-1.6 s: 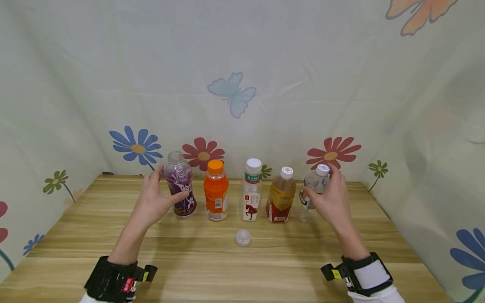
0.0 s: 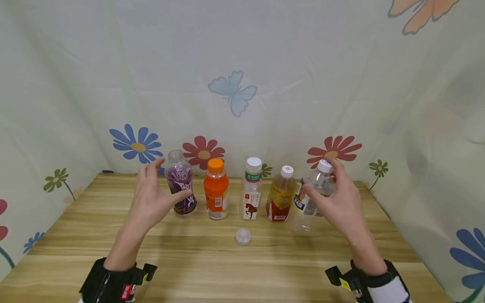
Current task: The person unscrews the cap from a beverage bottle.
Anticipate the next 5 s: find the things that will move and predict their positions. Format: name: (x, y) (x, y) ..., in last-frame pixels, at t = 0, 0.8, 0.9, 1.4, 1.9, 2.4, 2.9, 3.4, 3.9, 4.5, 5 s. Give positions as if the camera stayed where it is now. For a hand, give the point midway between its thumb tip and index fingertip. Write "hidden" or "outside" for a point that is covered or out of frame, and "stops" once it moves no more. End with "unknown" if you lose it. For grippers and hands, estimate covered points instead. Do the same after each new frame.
clear water bottle with blue portrait label: (312, 198) (286, 202) (283, 202) (264, 205) (251, 209) (244, 212) (241, 212) stops
small white water bottle cap: (325, 166) (307, 174) (305, 175) (296, 189) (286, 197) (279, 203) (275, 203) (272, 204) hidden hidden hidden
left hand: (182, 174) (208, 183) (211, 185) (228, 197) (244, 213) (245, 214) (242, 214) stops
right hand: (316, 171) (298, 179) (296, 181) (283, 192) (274, 200) (267, 204) (270, 197) (275, 200) (275, 206) stops

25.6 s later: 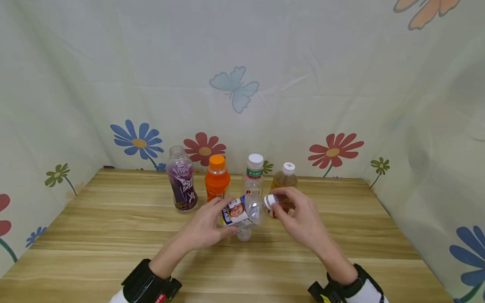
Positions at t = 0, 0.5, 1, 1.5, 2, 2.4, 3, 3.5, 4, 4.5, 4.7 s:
clear water bottle with blue portrait label: (239, 211) (240, 211) (240, 211) (238, 211) (237, 209) (236, 205) (236, 204) (239, 201) (240, 200) (247, 204) (250, 205)
small white water bottle cap: (271, 201) (271, 201) (271, 201) (271, 201) (277, 199) (273, 209) (262, 227) (258, 232) stops
left hand: (241, 212) (241, 212) (241, 212) (240, 211) (238, 209) (237, 206) (237, 207) (239, 205) (240, 204) (247, 205) (251, 208)
right hand: (273, 200) (274, 196) (273, 199) (273, 200) (277, 197) (272, 207) (263, 225) (260, 230) (258, 227) (261, 203) (261, 203)

